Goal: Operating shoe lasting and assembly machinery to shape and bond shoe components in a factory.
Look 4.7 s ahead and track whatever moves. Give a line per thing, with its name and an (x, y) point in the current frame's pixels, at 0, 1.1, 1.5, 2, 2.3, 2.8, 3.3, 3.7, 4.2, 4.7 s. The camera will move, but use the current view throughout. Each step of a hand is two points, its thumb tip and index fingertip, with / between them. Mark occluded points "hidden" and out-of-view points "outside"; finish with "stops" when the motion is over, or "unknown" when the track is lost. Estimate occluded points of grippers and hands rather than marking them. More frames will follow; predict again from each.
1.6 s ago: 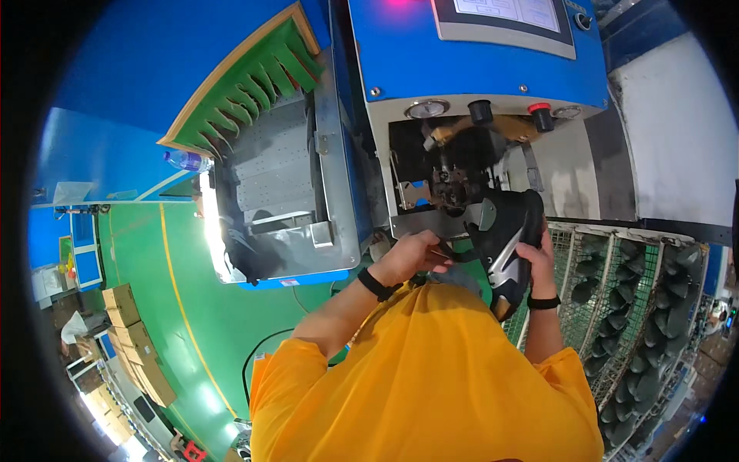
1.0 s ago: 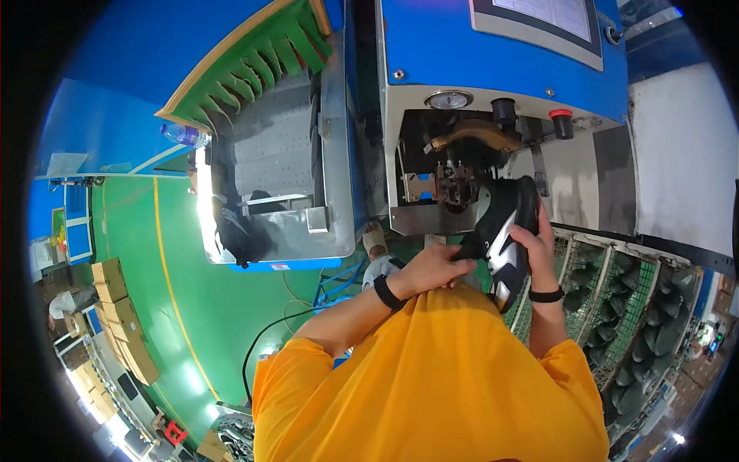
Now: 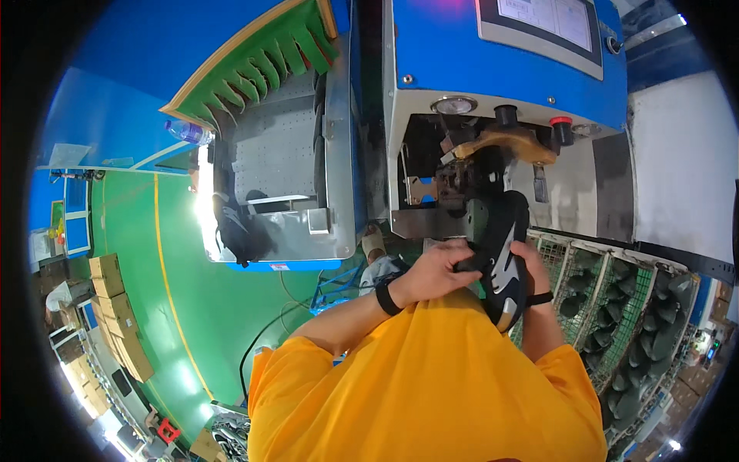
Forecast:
black sneaker with white stripe: (502, 254) (491, 200) (484, 195) (496, 211) (488, 202) (469, 219) (456, 199) (449, 198) (460, 309) (399, 259)
green shoe last: (477, 219) hidden hidden hidden hidden hidden hidden (490, 214) (490, 214) (554, 290)
left hand: (477, 272)/(475, 260) (473, 224)/(477, 230) (463, 216)/(469, 218) (460, 227)/(463, 228) (466, 230)/(466, 234) (502, 163)/(477, 145) (481, 140)/(466, 129) (491, 187)/(476, 172) (454, 267)/(456, 281) (384, 248)/(392, 247)
right hand: (516, 239)/(504, 219) (483, 199)/(501, 149) (470, 198)/(499, 161) (487, 204)/(522, 162) (482, 203)/(500, 150) (459, 184)/(484, 168) (446, 172)/(479, 155) (446, 205)/(471, 180) (491, 283)/(504, 261) (479, 287)/(495, 262)

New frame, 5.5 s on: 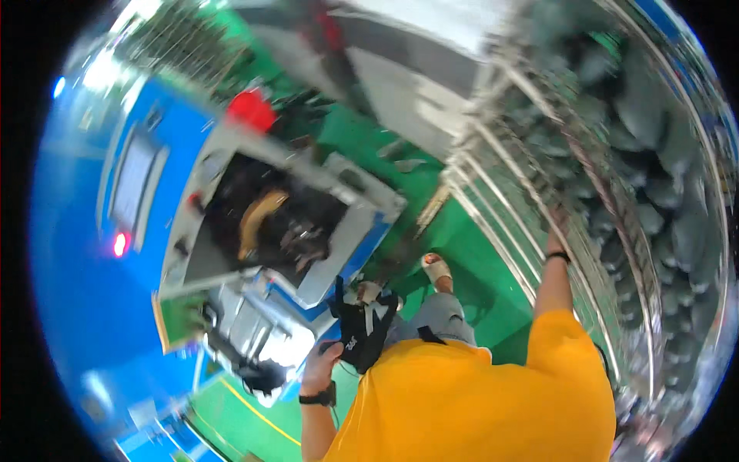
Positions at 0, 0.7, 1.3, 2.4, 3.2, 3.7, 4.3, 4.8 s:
black sneaker with white stripe: (365, 327) (267, 359) outside hidden hidden hidden hidden hidden
black sneaker with white stripe: (263, 375) (261, 378) outside hidden hidden hidden hidden hidden
black sneaker with white stripe: hidden (208, 282) (208, 282) (208, 282) (229, 311) (213, 349) (325, 311) (306, 264)
green shoe last: hidden hidden hidden hidden (216, 310) (198, 336) (303, 283) hidden
left hand: (341, 344)/(344, 341) (287, 365)/(289, 370) outside (239, 289)/(237, 286) (235, 311)/(236, 302) (230, 348)/(235, 327) (308, 318)/(306, 304) (332, 284)/(335, 275)
right hand: (555, 221)/(564, 217) (350, 244)/(344, 232) (288, 284)/(283, 278) (185, 273)/(164, 255) (179, 275)/(159, 257) (216, 366)/(196, 287) (343, 253)/(331, 255) (302, 256)/(291, 205)

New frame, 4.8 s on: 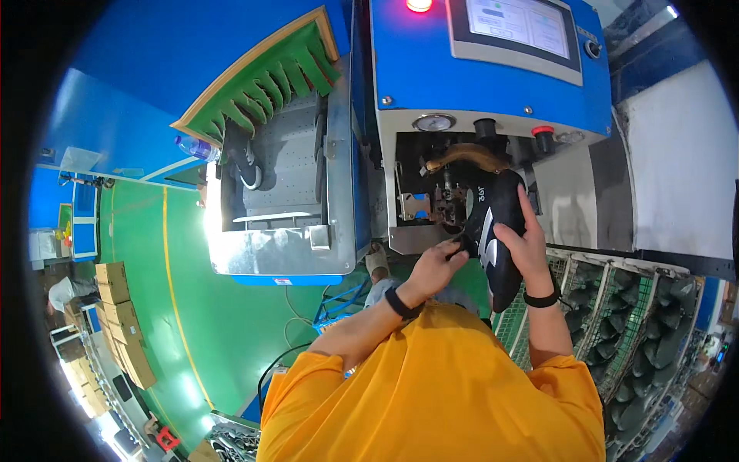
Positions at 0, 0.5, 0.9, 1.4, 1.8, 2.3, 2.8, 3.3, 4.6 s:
black sneaker with white stripe: (499, 237) (473, 217) (478, 206) (455, 310) (411, 283) (472, 320) (459, 322) (270, 269) hidden
black sneaker with white stripe: (242, 158) (242, 158) (242, 158) (242, 158) (242, 158) (242, 158) (242, 158) (242, 158) (341, 227)
green shoe last: hidden hidden hidden (464, 223) (442, 212) (536, 364) hidden hidden hidden
left hand: (467, 255)/(459, 246) (457, 246)/(462, 228) (435, 244)/(443, 254) (442, 271)/(446, 300) (400, 261)/(403, 264) (446, 308)/(444, 291) (425, 314)/(420, 307) (282, 289)/(273, 285) (319, 254)/(333, 228)
right hand: (501, 228)/(520, 186) (465, 200)/(489, 158) (463, 204)/(495, 166) (451, 340)/(463, 297) (442, 251)/(465, 224) (531, 362)/(533, 372) (545, 354)/(546, 359) (535, 229)/(538, 207) (431, 269)/(497, 198)

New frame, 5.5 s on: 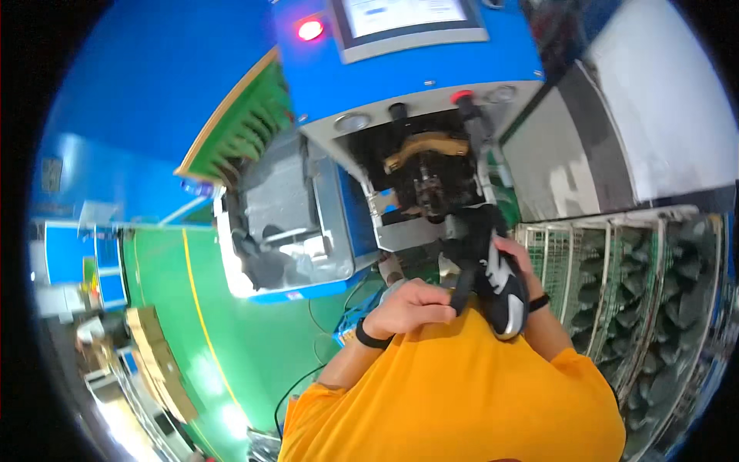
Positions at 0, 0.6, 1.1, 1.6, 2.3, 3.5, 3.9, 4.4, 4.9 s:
black sneaker with white stripe: (263, 266) (263, 266) (263, 266) (263, 266) (263, 266) (263, 266) (252, 270) outside hidden
black sneaker with white stripe: (491, 271) (464, 200) (461, 200) (467, 264) (435, 277) (262, 266) (253, 273) outside hidden
green shoe last: (455, 229) hidden hidden (466, 195) (493, 245) hidden hidden hidden hidden
left hand: (450, 304)/(443, 314) (428, 236)/(436, 241) (431, 233)/(441, 247) (449, 239)/(471, 273) (406, 256)/(414, 263) (273, 290)/(268, 283) (280, 286)/(274, 289) outside (389, 377)/(387, 373)
right hand: (498, 246)/(487, 230) (459, 190)/(459, 144) (461, 182)/(475, 139) (473, 298)/(483, 260) (490, 295)/(512, 269) (528, 266)/(527, 265) (465, 266)/(467, 256) (410, 246)/(411, 239) (483, 253)/(486, 248)

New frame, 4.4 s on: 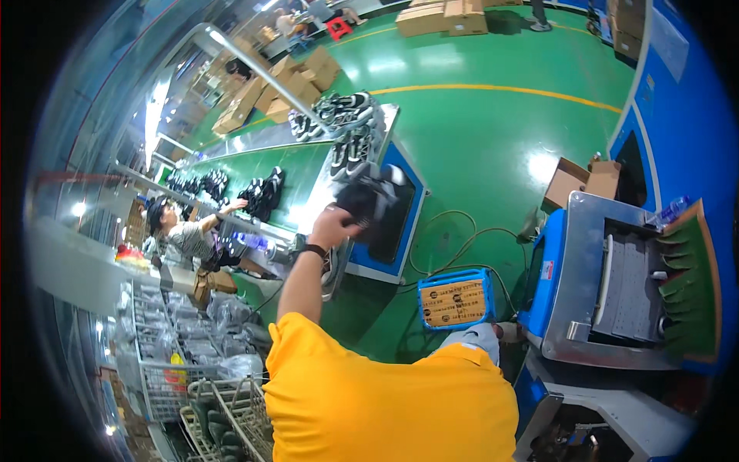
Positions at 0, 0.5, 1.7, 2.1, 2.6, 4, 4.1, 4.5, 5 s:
blue stool with cardboard seat: (455, 301) (461, 299) (440, 323) (478, 313) (439, 335) hidden hidden hidden hidden
left hand: (358, 225)/(352, 217) (427, 311)/(431, 309) (462, 336)/(461, 334) (481, 334)/(464, 323) (447, 327)/(455, 311) (469, 321)/(469, 314) (473, 325)/(473, 317) (528, 308)/(523, 305) (601, 284)/(596, 285)
right hand: (527, 389)/(530, 389) (482, 438)/(483, 440) (437, 456)/(431, 458) (414, 433)/(406, 435) outside (404, 383)/(397, 384) (405, 380)/(398, 381) (421, 386)/(415, 387) (442, 408)/(439, 409)

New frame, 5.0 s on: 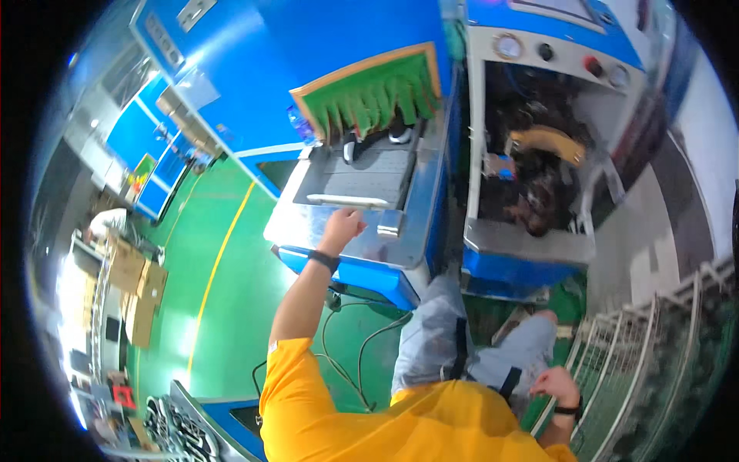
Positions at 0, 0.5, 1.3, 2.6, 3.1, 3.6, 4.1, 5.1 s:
black sneaker with white stripe: (400, 129) (401, 136) (391, 143) (560, 278) (587, 198) (575, 194) (570, 179) (515, 342)
green shoe last: hidden hidden (394, 136) (536, 260) hidden hidden hidden (590, 263)
left hand: (362, 213)/(365, 220) (410, 142)/(391, 133) (389, 169)/(374, 154) (511, 286)/(518, 274) (567, 244)/(572, 244) (555, 248)/(561, 243) (550, 270)/(556, 278) (478, 342)/(484, 333)
right hand: (536, 383)/(538, 386) (544, 362)/(543, 361) (504, 332)/(507, 323) (586, 295)/(587, 247) (589, 187)/(593, 150) (565, 171)/(573, 136) (566, 175)/(578, 123) (575, 329)/(611, 292)

